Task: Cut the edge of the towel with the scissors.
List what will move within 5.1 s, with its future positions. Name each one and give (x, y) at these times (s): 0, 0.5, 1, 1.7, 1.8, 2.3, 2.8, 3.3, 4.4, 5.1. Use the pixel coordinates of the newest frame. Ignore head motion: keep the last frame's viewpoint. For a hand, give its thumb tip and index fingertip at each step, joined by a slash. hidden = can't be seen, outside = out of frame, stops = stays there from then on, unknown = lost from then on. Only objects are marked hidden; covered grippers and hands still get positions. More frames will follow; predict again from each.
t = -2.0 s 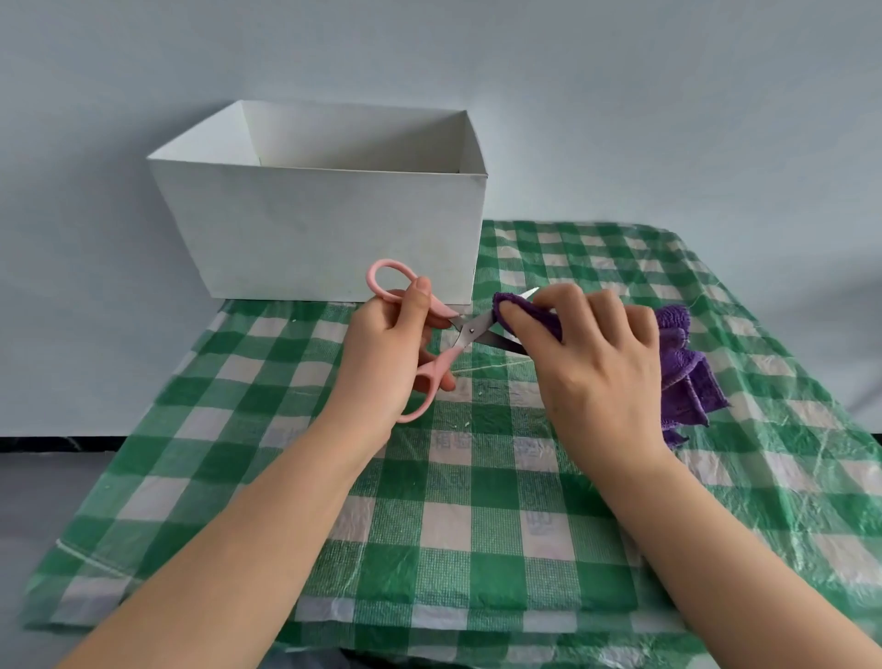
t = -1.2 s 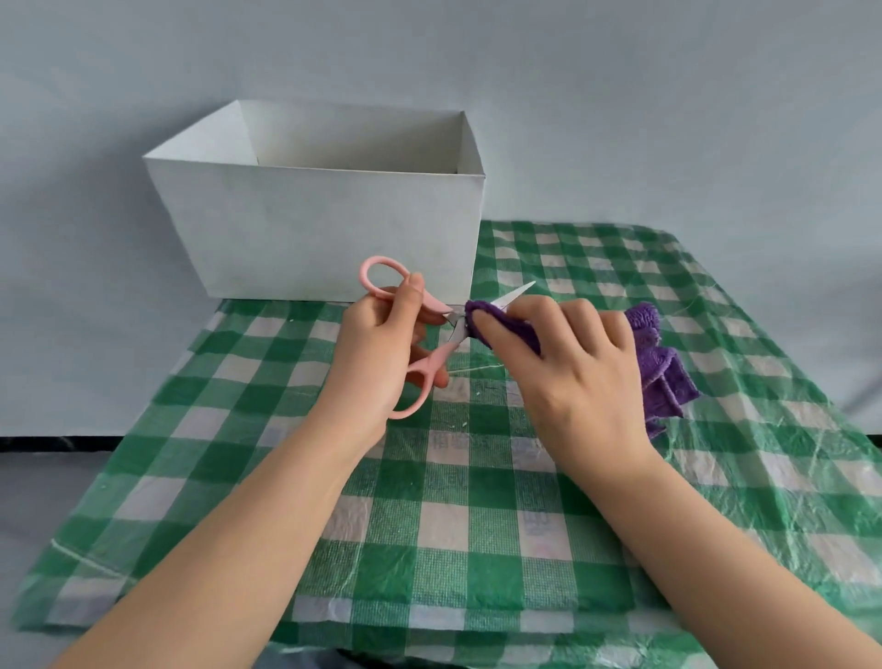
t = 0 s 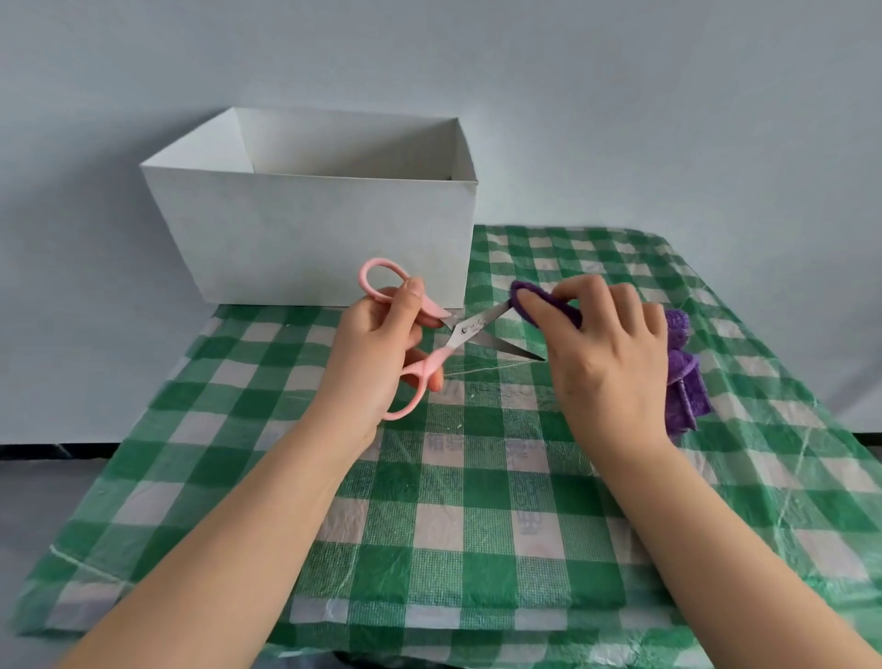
pink-handled scissors: (455, 335) (456, 329) (458, 333) (457, 336) (458, 333) (454, 332) (438, 307) (418, 245) (323, 215) (347, 215)
purple towel: (675, 361) (674, 355) (679, 362) (669, 359) (678, 359) (670, 353) (582, 288) (527, 372) (433, 381) (444, 427)
left hand: (419, 277)/(438, 318) (416, 273)/(435, 317) (420, 276)/(440, 318) (421, 278)/(442, 317) (421, 276)/(442, 313) (418, 272)/(440, 308) (382, 259)/(413, 300) (316, 216)/(371, 234) (217, 213)/(305, 219) (242, 206)/(322, 222)
right hand: (564, 308)/(539, 286) (563, 305)/(538, 283) (564, 308)/(543, 286) (555, 314)/(526, 291) (562, 306)/(533, 286) (551, 308)/(522, 288) (566, 281)/(573, 255) (559, 255)/(580, 257) (417, 413)/(407, 332) (458, 387)/(402, 358)

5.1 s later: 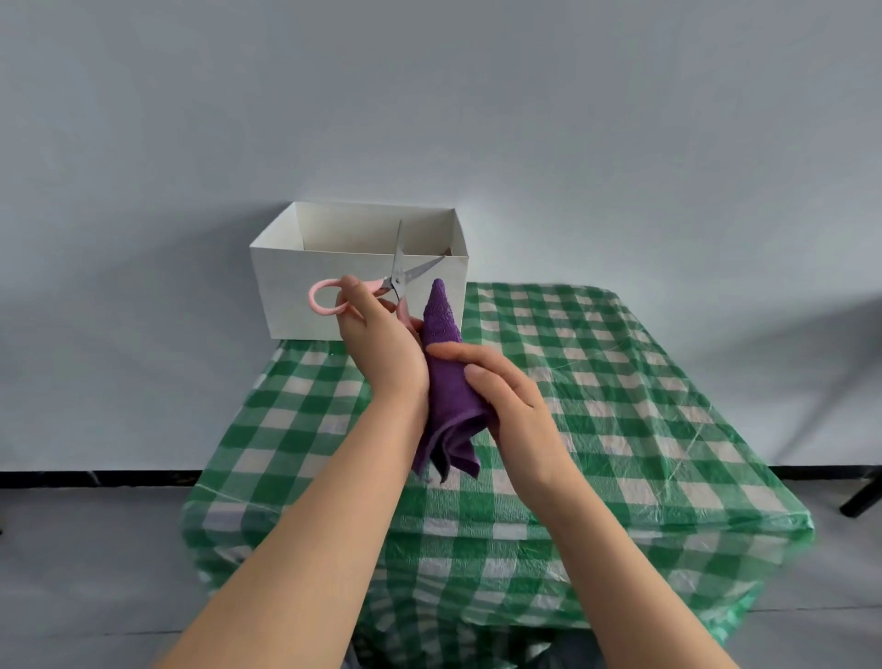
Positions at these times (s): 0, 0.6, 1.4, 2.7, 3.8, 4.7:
pink-handled scissors: (395, 283) (421, 263) (448, 286) (456, 348) (443, 360) (439, 363)
purple towel: (449, 389) (474, 402) (469, 424) (491, 430) (465, 455) (478, 484)
left hand: (343, 279)/(380, 287) (361, 259)/(396, 261) (384, 263)/(429, 290) (419, 307)/(460, 338) (412, 329)/(451, 355) (412, 330)/(446, 362)
right hand: (456, 369)/(429, 354) (475, 341)/(478, 334) (481, 348)/(486, 349) (485, 335)/(482, 329) (473, 358)/(469, 367) (473, 378)/(467, 379)

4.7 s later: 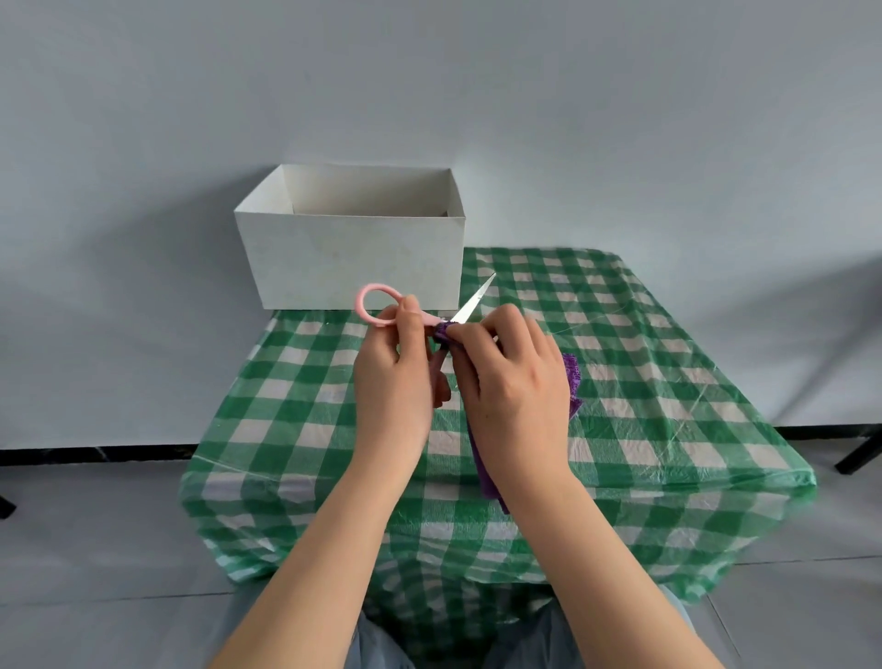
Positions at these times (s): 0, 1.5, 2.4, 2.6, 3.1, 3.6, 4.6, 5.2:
pink-handled scissors: (436, 326) (447, 319) (440, 323) (435, 327) (431, 334) (429, 341) (430, 349) (438, 356)
purple towel: (478, 448) (475, 419) (470, 423) (477, 445) (467, 437) (467, 437) (505, 435) (594, 289)
left hand: (406, 291)/(442, 324) (401, 284)/(433, 312) (394, 295)/(429, 321) (395, 296)/(424, 327) (393, 305)/(426, 331) (389, 313)/(420, 339) (379, 315)/(410, 343) (391, 315)/(421, 348)
right hand: (471, 341)/(465, 342) (481, 311)/(477, 308) (471, 321)/(468, 313) (471, 336)/(467, 332) (465, 335)/(461, 326) (458, 341)/(454, 334) (486, 332)/(486, 320) (504, 307)/(491, 309)

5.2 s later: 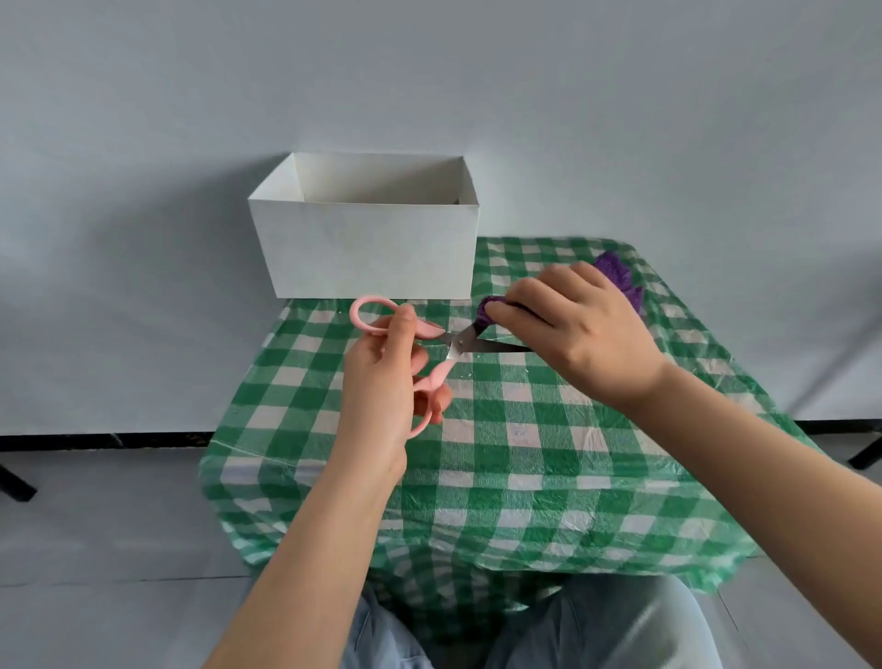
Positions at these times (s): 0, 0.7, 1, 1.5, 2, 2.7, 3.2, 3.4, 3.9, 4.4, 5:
pink-handled scissors: (455, 343) (446, 341) (449, 349) (448, 353) (443, 355) (444, 362) (442, 363) (440, 357) (443, 355) (444, 357) (447, 361)
purple towel: (613, 276) (582, 294) (598, 283) (601, 286) (586, 292) (627, 291) (628, 290) (624, 287) (558, 307) (572, 303) (568, 361)
left hand: (408, 302)/(438, 335) (398, 302)/(427, 333) (403, 306)/(434, 338) (404, 310)/(431, 343) (406, 310)/(431, 343) (406, 320)/(430, 355) (402, 322)/(428, 355) (399, 316)/(424, 347) (401, 309)/(429, 343) (401, 314)/(429, 349) (406, 320)/(431, 351)
right hand: (520, 294)/(507, 297) (562, 288)/(541, 271) (511, 315)/(481, 305) (512, 318)/(479, 308) (501, 327)/(467, 316) (545, 307)/(511, 292) (543, 308)/(509, 295) (530, 306)/(496, 290) (543, 293)/(511, 274) (565, 293)/(533, 272) (541, 303)/(505, 287)

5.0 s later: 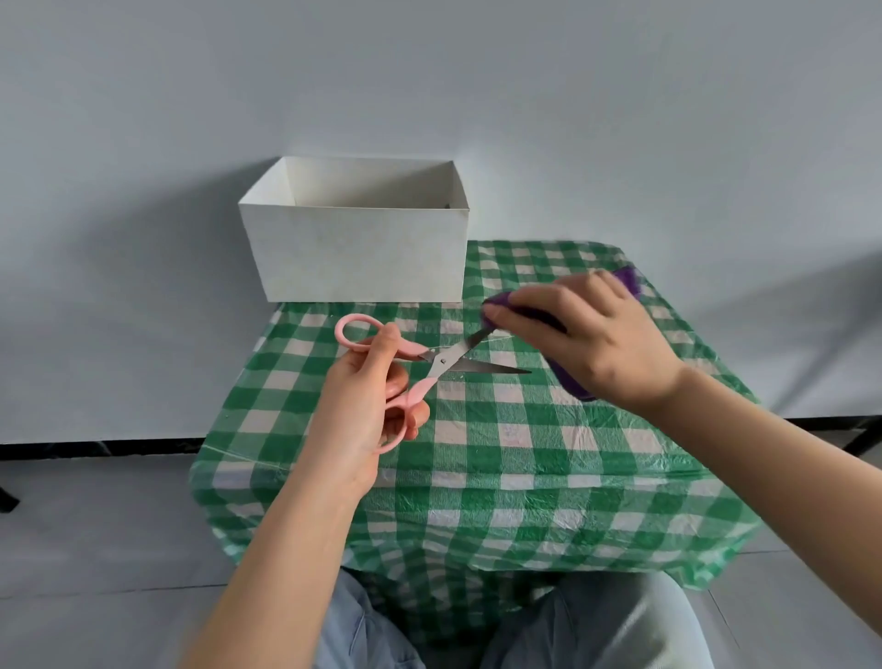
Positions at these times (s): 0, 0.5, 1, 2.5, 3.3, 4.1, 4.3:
pink-handled scissors: (440, 363) (432, 354) (443, 358) (433, 360) (431, 365) (440, 382) (444, 383)
purple towel: (558, 361) (546, 371) (545, 393) (594, 340) (546, 400) (596, 250) (591, 257)
left hand: (398, 322)/(423, 353) (395, 316)/(418, 346) (422, 327)/(434, 352) (395, 325)/(416, 354) (382, 330)/(395, 380) (406, 347)/(429, 372) (409, 344)/(433, 374)
right hand: (531, 305)/(496, 290) (527, 295)/(494, 274) (532, 316)/(504, 284) (502, 332)/(475, 302) (522, 325)/(494, 295) (504, 346)/(482, 338) (505, 344)/(480, 342)

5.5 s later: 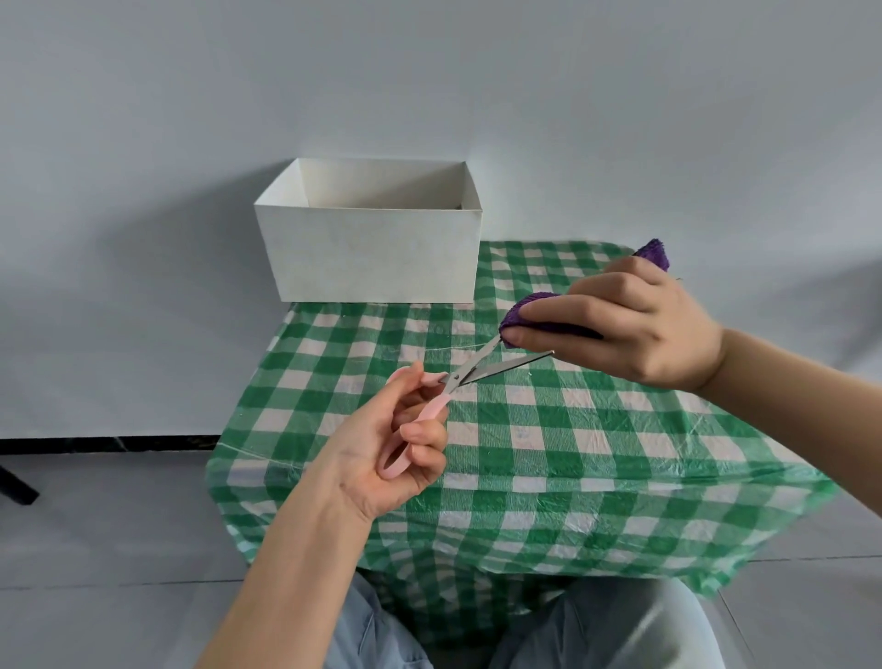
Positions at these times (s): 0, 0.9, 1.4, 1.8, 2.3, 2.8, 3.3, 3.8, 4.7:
pink-handled scissors: (452, 382) (430, 387) (442, 383) (462, 380) (466, 379) (481, 377) (493, 378) (503, 382) (521, 382)
purple towel: (565, 324) (554, 408) (567, 367) (583, 395) (571, 393) (569, 412) (563, 413) (571, 377) (585, 340)
left hand: (429, 360)/(442, 383) (408, 376)/(418, 391) (416, 367)/(427, 388) (428, 359)/(444, 381) (444, 362)/(442, 388) (474, 381)/(467, 398) (497, 396)/(474, 400) (519, 390)/(510, 407) (522, 382)/(518, 399)
right hand: (543, 314)/(509, 310) (512, 330)/(517, 326) (555, 310)/(551, 291) (532, 333)/(510, 320) (538, 329)/(517, 313) (542, 346)/(518, 328) (538, 350)/(513, 330) (566, 324)/(548, 303) (572, 341)/(566, 315)

